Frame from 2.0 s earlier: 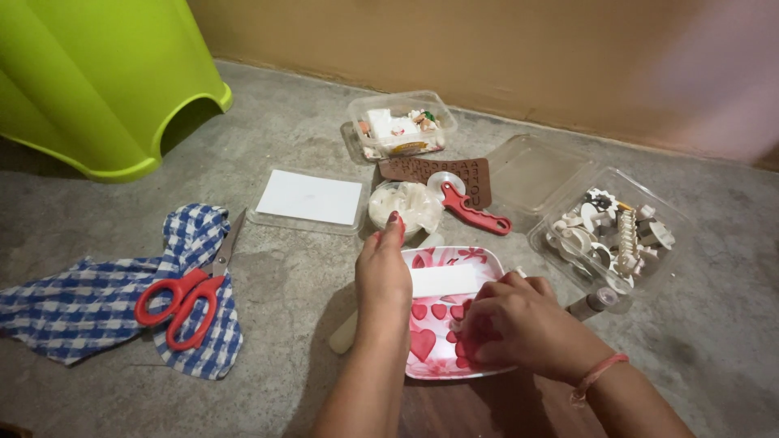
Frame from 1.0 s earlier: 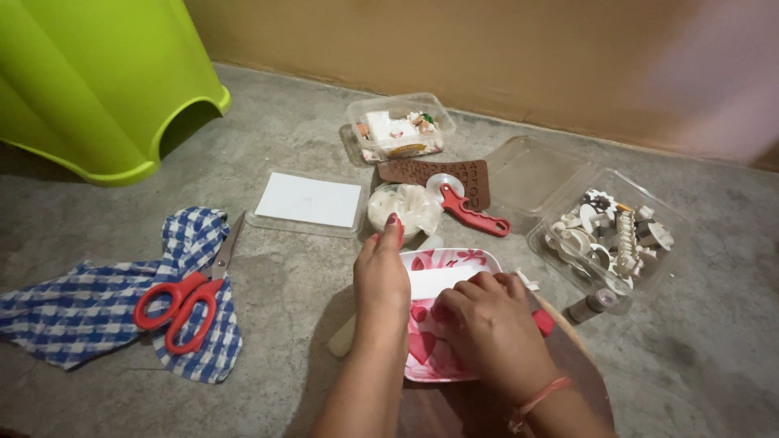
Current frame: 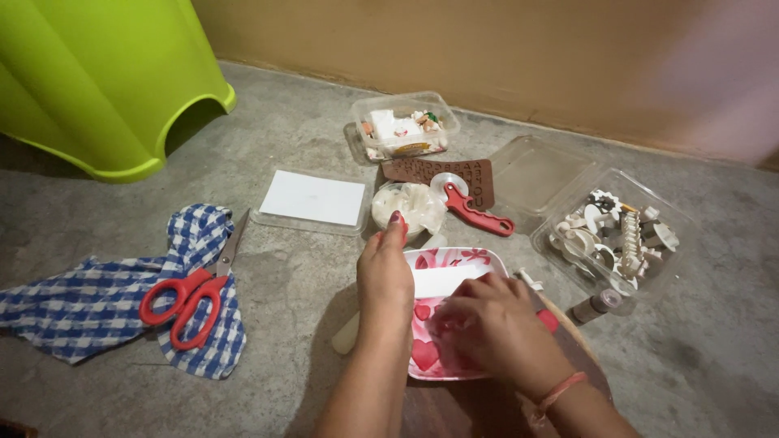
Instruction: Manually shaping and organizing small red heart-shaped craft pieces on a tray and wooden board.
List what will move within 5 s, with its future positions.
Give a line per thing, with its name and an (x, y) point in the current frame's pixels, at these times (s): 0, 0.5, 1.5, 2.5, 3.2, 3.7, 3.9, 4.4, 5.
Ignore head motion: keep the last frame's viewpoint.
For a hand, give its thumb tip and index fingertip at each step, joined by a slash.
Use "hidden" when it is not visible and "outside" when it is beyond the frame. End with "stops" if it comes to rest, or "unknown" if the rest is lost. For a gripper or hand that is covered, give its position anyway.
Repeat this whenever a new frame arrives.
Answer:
right hand: (444, 345)/(434, 325) (447, 337)/(440, 322) (440, 332)/(438, 318) (462, 353)/(466, 332) (453, 323)/(444, 311) (448, 336)/(440, 321) (464, 326)/(461, 314) (463, 351)/(453, 340) (461, 351)/(458, 336)

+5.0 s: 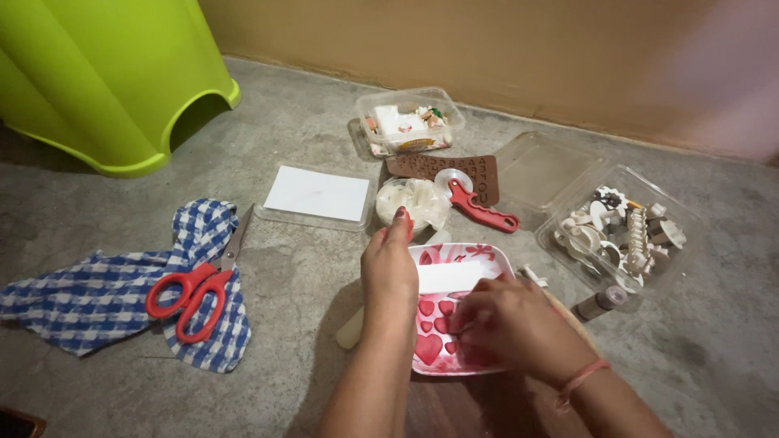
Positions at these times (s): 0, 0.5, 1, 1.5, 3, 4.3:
right hand: (465, 347)/(461, 332) (477, 355)/(475, 338) (489, 357)/(487, 329) (487, 352)/(487, 329) (465, 324)/(459, 304) (479, 346)/(480, 321)

